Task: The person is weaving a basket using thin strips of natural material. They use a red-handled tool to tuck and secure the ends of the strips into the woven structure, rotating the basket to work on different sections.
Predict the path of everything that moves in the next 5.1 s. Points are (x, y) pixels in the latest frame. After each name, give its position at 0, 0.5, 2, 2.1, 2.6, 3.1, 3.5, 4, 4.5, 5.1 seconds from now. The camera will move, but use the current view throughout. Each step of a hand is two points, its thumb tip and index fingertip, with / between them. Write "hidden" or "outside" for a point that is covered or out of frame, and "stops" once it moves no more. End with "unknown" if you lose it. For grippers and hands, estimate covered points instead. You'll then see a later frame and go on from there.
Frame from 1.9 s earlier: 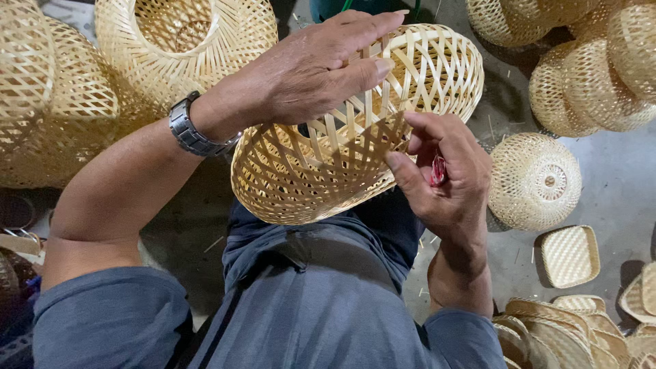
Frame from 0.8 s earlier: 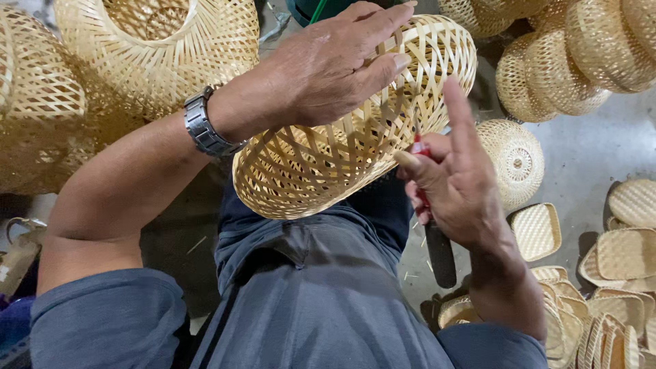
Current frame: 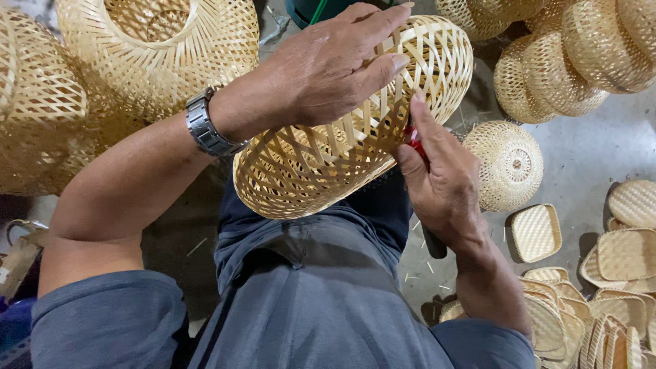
red-wrapped knife with dark handle: (422, 174) (437, 150) (447, 135) (442, 140) (446, 134) (447, 131) (447, 134) (443, 132) (441, 133) (442, 138)
left hand: (395, 64)/(399, 2) (380, 51)/(394, 0) (345, 99)/(366, 59) (336, 110)/(366, 53) (345, 118)/(351, 90) (369, 122)/(349, 87) (371, 112)/(353, 87) (362, 97)/(382, 72) (352, 103)/(369, 79) (301, 48)/(318, 85)
right hand: (396, 147)/(420, 102) (414, 153)/(446, 89) (468, 90)/(439, 74) (458, 87)/(436, 72) (458, 83)/(437, 79) (456, 83)/(435, 77) (459, 86)/(436, 80) (455, 89)/(434, 73) (454, 88)/(434, 79) (457, 95)/(435, 86)

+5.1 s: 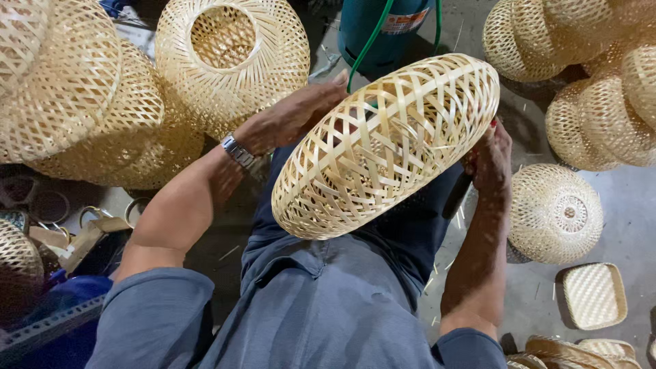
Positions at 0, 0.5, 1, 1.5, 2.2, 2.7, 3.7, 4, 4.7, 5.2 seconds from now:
round open-weave bamboo basket: (385, 146) (409, 114) (406, 113) (410, 110) (409, 95) (409, 87) (382, 86) (363, 82) (365, 61) (353, 58)
red-wrapped knife with dark handle: (472, 169) (518, 194) (494, 195) (483, 194) (517, 211) (492, 191) (484, 185) (463, 176) (462, 172) (469, 160)
left hand: (337, 81)/(352, 113) (367, 78)/(377, 86) (370, 83)/(375, 83) (380, 93)/(379, 86) (414, 139)/(372, 51) (424, 154)/(386, 54) (415, 159)/(386, 60) (424, 136)/(376, 53) (404, 99)/(346, 41) (408, 104)/(347, 44)
right hand: (486, 128)/(466, 118) (514, 176)/(520, 146) (459, 161)/(470, 163) (456, 159)/(464, 152) (483, 169)/(514, 149) (455, 170)/(471, 158) (443, 167)/(456, 168) (444, 144)/(448, 151) (453, 170)/(471, 142) (447, 142)/(498, 105)

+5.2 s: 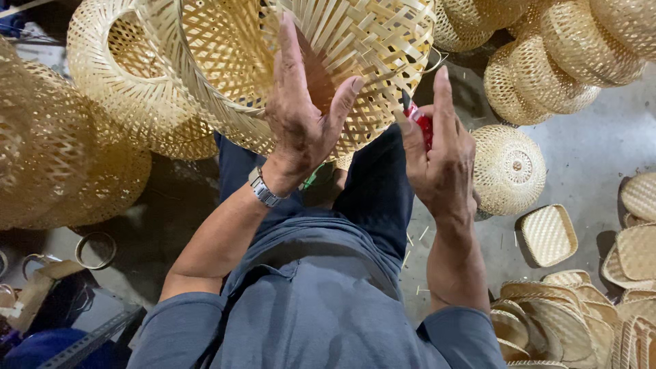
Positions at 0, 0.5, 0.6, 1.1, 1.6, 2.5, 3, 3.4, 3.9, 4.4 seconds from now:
red-wrapped knife with dark handle: (426, 130) (413, 109) (413, 105) (409, 95) (475, 170) (443, 150) (448, 153) (445, 181) (399, 129) (396, 117)
left hand: (357, 83)/(282, 28) (361, 89)/(287, 29) (363, 91)/(290, 32) (368, 91)/(289, 33) (308, 57)/(241, 2) (358, 82)/(286, 10) (364, 90)/(293, 15) (364, 84)/(294, 17) (356, 75)/(282, 18) (362, 74)/(283, 17)
right hand: (402, 116)/(444, 71) (400, 108)/(432, 60) (401, 105)/(431, 60) (396, 97)/(411, 70) (515, 111)/(507, 112) (397, 130)/(449, 76) (397, 128)/(450, 70) (391, 119)/(400, 86) (380, 121)/(426, 75) (375, 110)/(415, 65)

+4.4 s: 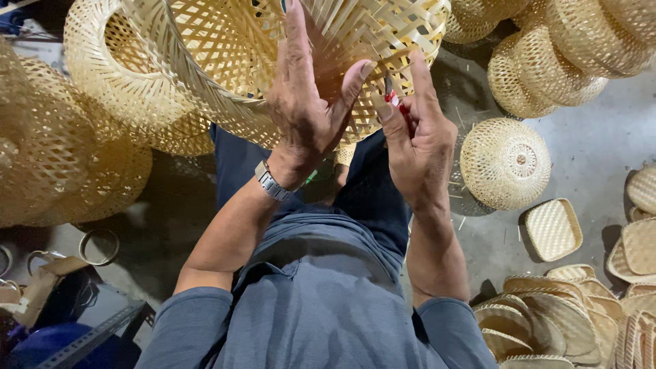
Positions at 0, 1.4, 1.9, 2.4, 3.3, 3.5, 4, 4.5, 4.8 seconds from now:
round open-weave bamboo basket: (289, 39) (354, 54) (343, 81) (347, 95) (344, 96) (339, 99) (341, 101) (338, 97) (337, 95)
red-wrapped knife with dark handle: (401, 111) (440, 160) (394, 168) (405, 169) (434, 158) (419, 165) (388, 168) stops
left hand: (366, 67)/(287, 7) (295, 46)/outside (273, 67)/(285, 41) (278, 85)/(297, 61) (275, 84)/(295, 70) (263, 81)/(293, 84) (270, 80)/(294, 68) (267, 82)/(288, 64) (268, 85)/(277, 55)
right hand: (379, 103)/(420, 57) (423, 129)/(448, 93) (365, 161)/(386, 118) (362, 153)/(370, 130) (385, 142)/(397, 119) (380, 150)/(390, 134) (363, 146)/(367, 135) (397, 144)/(400, 115) (369, 156)/(394, 111)

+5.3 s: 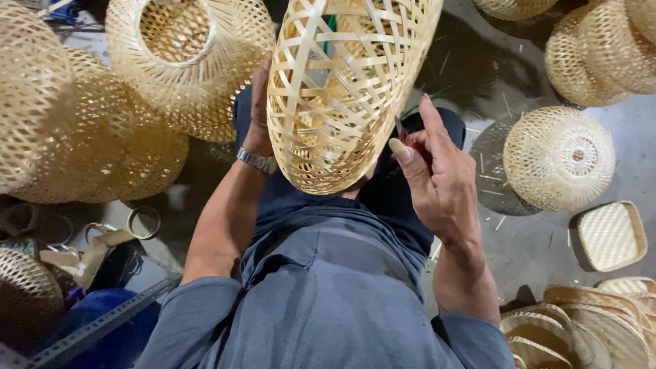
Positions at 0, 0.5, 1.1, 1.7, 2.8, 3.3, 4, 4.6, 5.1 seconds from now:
round open-weave bamboo basket: (352, 74) (349, 74) (351, 75) (344, 69) (365, 60) (368, 59) (364, 60) (347, 52) (340, 54)
red-wrapped knife with dark handle: (410, 147) (384, 148) (379, 126) (458, 169) (422, 102) (404, 117) (418, 119) (408, 154) (400, 185)
left hand: (265, 61)/(297, 53) (270, 65)/(292, 35) (273, 69)/(292, 39) (258, 77)/(284, 70) (277, 31)/(323, 20) (316, 24)/(330, 26) (304, 33)/(325, 35) (282, 39)/(297, 24) (277, 41)/(299, 37)
right hand: (398, 146)/(425, 100) (357, 146)/(396, 81) (370, 129)/(380, 86) (480, 86)/(492, 62) (430, 59)/(409, 46) (418, 68)/(402, 78) (441, 68)/(424, 61) (402, 117)/(400, 97) (428, 147)/(403, 138)

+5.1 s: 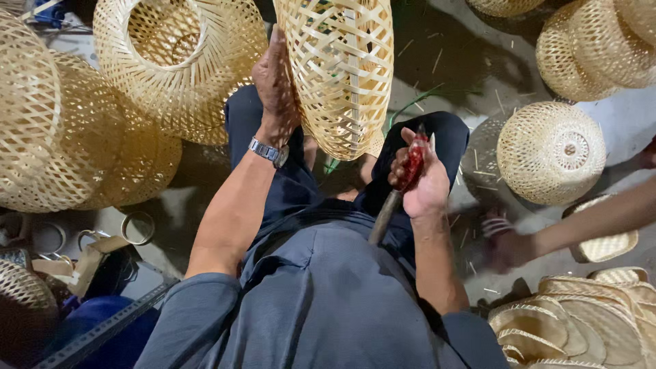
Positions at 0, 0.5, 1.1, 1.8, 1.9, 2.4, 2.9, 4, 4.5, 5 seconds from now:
round open-weave bamboo basket: (337, 53) (339, 54) (343, 61) (348, 73) (349, 74) (355, 77) (357, 80) (353, 70) (354, 79) (361, 78)
red-wrapped knife with dark handle: (401, 182) (402, 134) (393, 111) (426, 129) (410, 128) (394, 124) (401, 133) (405, 123) (428, 141) hidden
left hand: (274, 42)/(296, 37) (275, 44)/(300, 39) (281, 50)/(298, 39) (288, 47)/(310, 35) (287, 47)/(311, 38) (297, 43)/(321, 40) (302, 43)/(323, 40) (294, 47)/(315, 49) (305, 43)/(325, 48) (315, 40)/(335, 49)
right hand: (428, 143)/(403, 135) (384, 131)/(413, 80) (384, 114)/(393, 76) (418, 117)/(438, 79) (395, 125)/(421, 80) (380, 131)/(387, 93) (386, 133)/(396, 89) (393, 126)/(406, 84) (392, 133)/(388, 104) (480, 79)/(495, 56)

